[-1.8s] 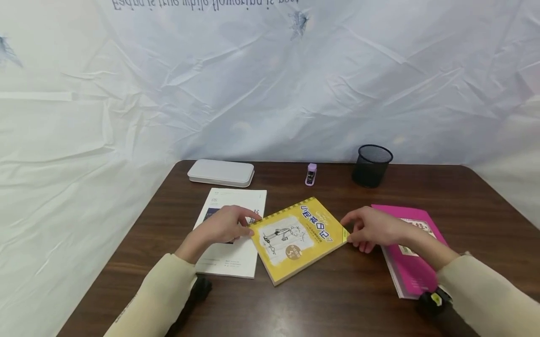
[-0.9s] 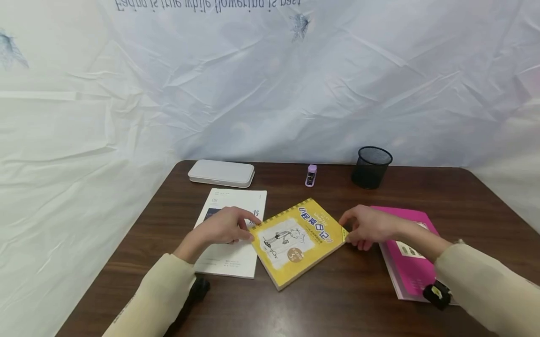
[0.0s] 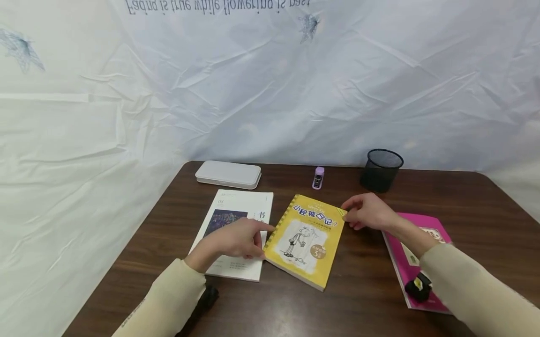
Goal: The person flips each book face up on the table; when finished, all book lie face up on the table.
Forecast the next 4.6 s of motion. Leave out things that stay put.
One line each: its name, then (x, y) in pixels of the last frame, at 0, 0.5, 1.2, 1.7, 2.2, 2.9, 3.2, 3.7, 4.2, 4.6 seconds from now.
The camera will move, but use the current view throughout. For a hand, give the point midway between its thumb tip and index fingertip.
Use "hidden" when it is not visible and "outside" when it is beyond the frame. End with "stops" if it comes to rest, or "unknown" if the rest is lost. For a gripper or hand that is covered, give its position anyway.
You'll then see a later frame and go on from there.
yellow cartoon book: (306, 239) (308, 233) (314, 231) stops
left hand: (270, 245) (276, 247) (285, 247) (287, 246) (287, 245) (287, 245) (286, 245) (287, 245) (289, 245) (302, 249)
right hand: (346, 216) (340, 210) (340, 207) (341, 206) (340, 205) (341, 205) (340, 205) (340, 205) (347, 192) (373, 188)

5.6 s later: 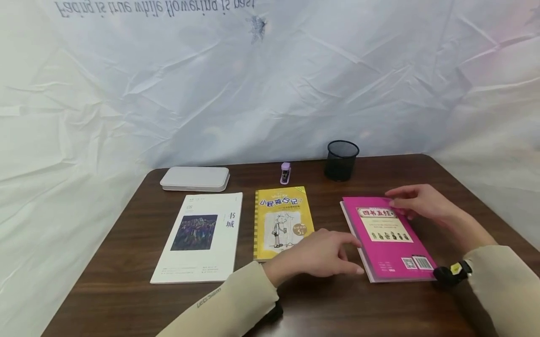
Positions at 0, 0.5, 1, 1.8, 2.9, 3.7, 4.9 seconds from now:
left hand: (366, 263) (379, 265) (380, 267) (382, 273) (367, 268) (367, 264) (363, 262)
right hand: (391, 200) (397, 204) (397, 204) (394, 205) (406, 202) (407, 201) (412, 195)

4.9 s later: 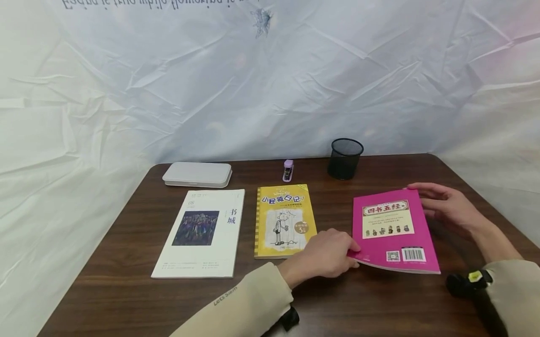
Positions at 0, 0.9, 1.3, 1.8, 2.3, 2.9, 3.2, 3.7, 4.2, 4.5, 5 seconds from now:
pink book: (391, 228) (395, 210) (387, 196) (381, 196) (372, 203) (360, 214) (356, 218) (353, 221) stops
left hand: (366, 262) (365, 239) (357, 212) (347, 198) (337, 205) (327, 217) (325, 226) (324, 233) (308, 210) (309, 200) (310, 198)

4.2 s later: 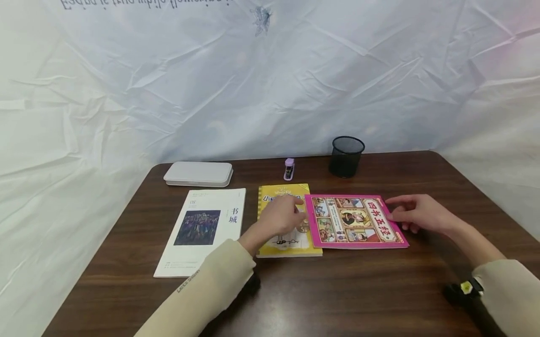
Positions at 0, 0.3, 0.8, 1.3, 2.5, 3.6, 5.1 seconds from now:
pink book: (354, 220) (354, 220) (353, 220) (352, 220) (353, 228) (361, 229) (361, 224)
left hand: (309, 210) (310, 199) (311, 197) (309, 200) (310, 233) (335, 241) (341, 245)
right hand: (391, 210) (396, 222) (398, 230) (400, 232) (400, 217) (393, 212) (398, 240)

